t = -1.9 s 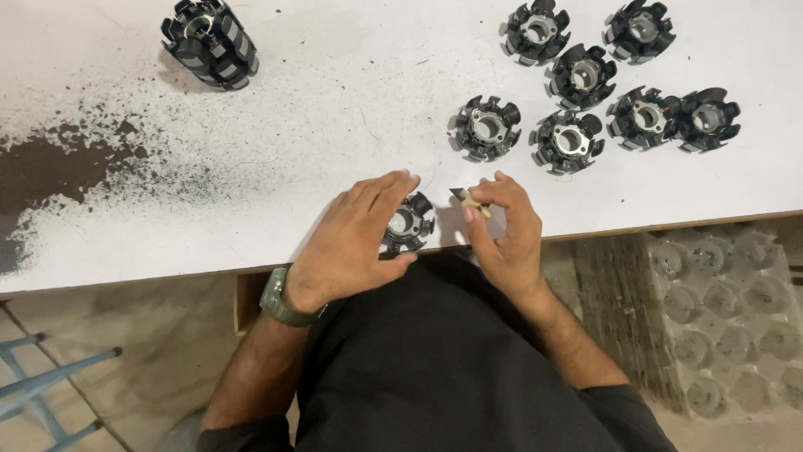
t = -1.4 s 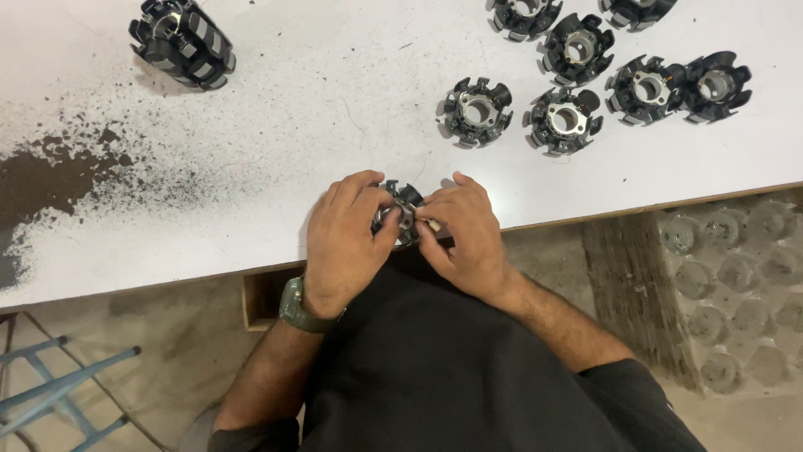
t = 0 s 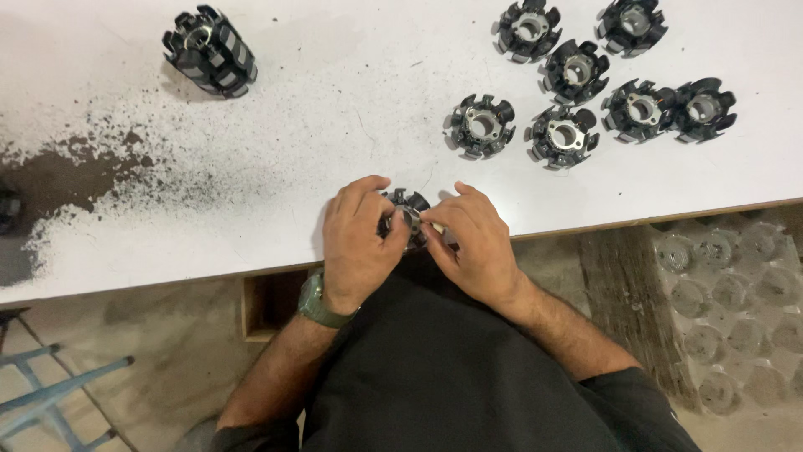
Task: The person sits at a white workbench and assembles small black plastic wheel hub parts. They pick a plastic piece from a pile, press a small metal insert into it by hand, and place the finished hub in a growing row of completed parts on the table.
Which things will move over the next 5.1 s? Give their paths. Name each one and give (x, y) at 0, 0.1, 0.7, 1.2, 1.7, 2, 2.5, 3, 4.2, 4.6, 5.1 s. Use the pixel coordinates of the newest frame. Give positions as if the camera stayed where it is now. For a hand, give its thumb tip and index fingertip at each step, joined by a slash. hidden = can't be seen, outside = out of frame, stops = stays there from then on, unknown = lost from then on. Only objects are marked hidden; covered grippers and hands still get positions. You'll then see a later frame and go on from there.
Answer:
small blade tool with cream handle: (433, 226) (443, 219) (434, 214) (423, 220) (421, 221) (422, 222) (422, 222) (509, 116) (435, 220) (487, 194) (441, 219)
black hub with metal centre: (403, 220) (400, 221) (404, 224) (406, 226) (407, 226) (408, 226) (410, 225) (484, 124) (512, 68) stops
black hub with metal centre: (198, 41) (198, 41) (198, 41) (198, 41) (198, 41) (198, 41) (198, 41) (198, 41) (293, 105) (398, 197) (409, 223)
black hub with metal centre: (481, 126) (481, 126) (481, 126) (481, 126) (481, 126) (481, 126) (481, 126) (518, 72) (550, 28) stops
black hub with metal centre: (562, 134) (562, 134) (562, 134) (562, 134) (562, 134) (562, 134) (562, 134) (575, 124) (584, 81) stops
left hand: (396, 214)/(388, 209) (387, 209)/(379, 196) (393, 220)/(393, 209) (394, 214)/(392, 201) (392, 224)/(391, 211) (395, 226)/(393, 211) (397, 224)/(395, 210) (286, 192)/(276, 186) (329, 130)/(264, 47) (416, 230)/(385, 133) (412, 215)/(398, 206)
right hand: (428, 224)/(428, 215) (432, 219)/(435, 209) (425, 214)/(428, 203) (421, 229)/(423, 217) (422, 231)/(423, 219) (421, 229)/(425, 220) (420, 227)/(422, 219) (498, 119)/(501, 107) (436, 231)/(437, 216) (486, 206)/(496, 190) (435, 221)/(442, 206)

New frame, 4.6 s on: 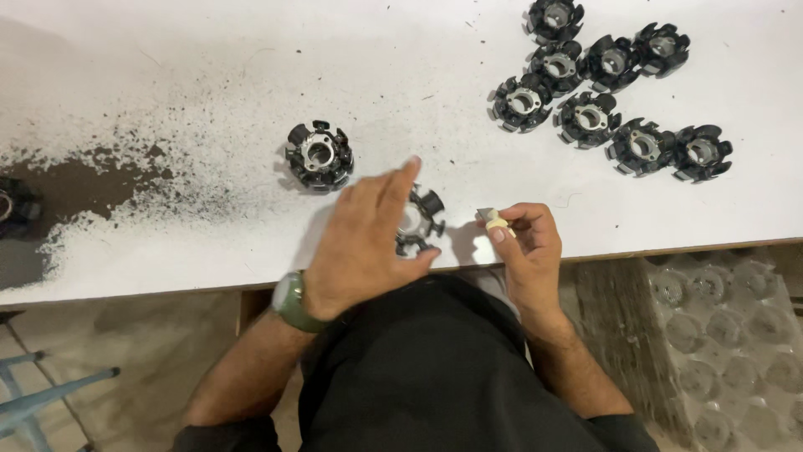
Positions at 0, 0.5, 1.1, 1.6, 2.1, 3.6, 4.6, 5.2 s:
small blade tool with cream handle: (494, 221) (449, 243) (450, 254) (446, 255) (448, 255) (450, 254) (445, 250) (442, 250)
black hub with metal centre: (410, 220) (419, 245) (420, 245) (418, 243) (420, 243) (424, 250) stops
left hand: (425, 253)/(401, 158) (421, 237)/(408, 229) (422, 246)/(415, 237) (420, 250)/(416, 241) (422, 245)/(415, 242) (416, 235)/(414, 227) (413, 242)/(413, 227) (415, 248)/(414, 230)
right hand: (493, 232)/(503, 217) (443, 244)/(451, 231) (444, 256)/(452, 243) (438, 257)/(442, 246) (441, 256)/(446, 245) (442, 253)/(447, 243) (441, 256)/(446, 249) (435, 251)/(440, 245)

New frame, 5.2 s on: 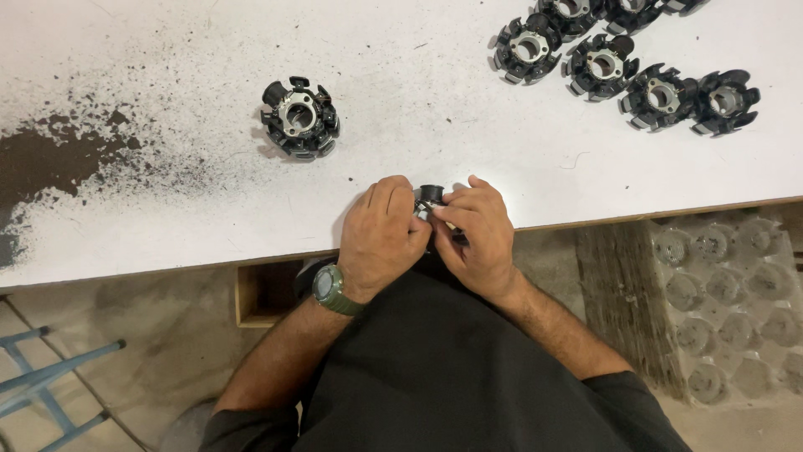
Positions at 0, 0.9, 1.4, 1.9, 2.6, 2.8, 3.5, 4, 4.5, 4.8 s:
small blade tool with cream handle: (439, 216) (525, 163) (504, 183) (444, 204) (439, 215) stops
black hub with metal centre: (424, 216) (572, 117) stops
black hub with metal centre: (299, 116) (306, 110) (405, 205) (402, 207) (405, 206) stops
left hand: (411, 215)/(409, 196) (349, 140)/(301, 53) (402, 243)/(409, 179) (376, 192)/(362, 186) (408, 208)/(400, 203) stops
right hand: (432, 217)/(438, 211) (521, 168)/(532, 158) (501, 189)/(513, 177) (432, 205)/(436, 192) (430, 218)/(434, 203) stops

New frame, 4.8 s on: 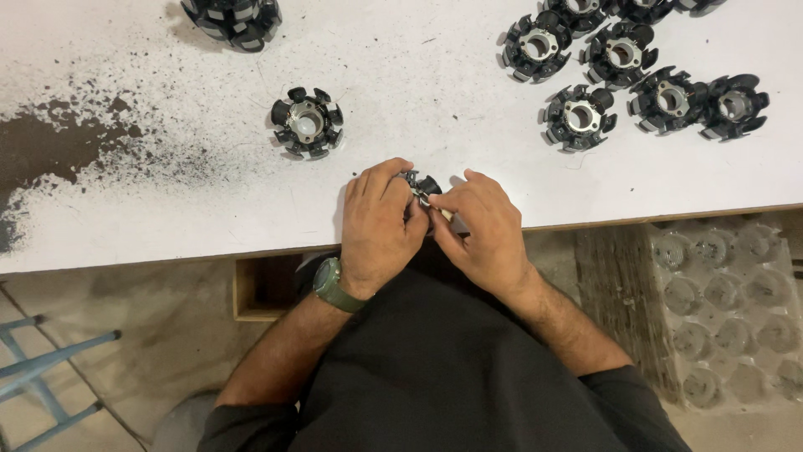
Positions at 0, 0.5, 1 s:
left hand: (414, 202)/(408, 200) (395, 182)/(384, 179) (403, 189)/(403, 174)
right hand: (435, 214)/(436, 199) (442, 206)/(446, 195) (440, 198)/(447, 188)

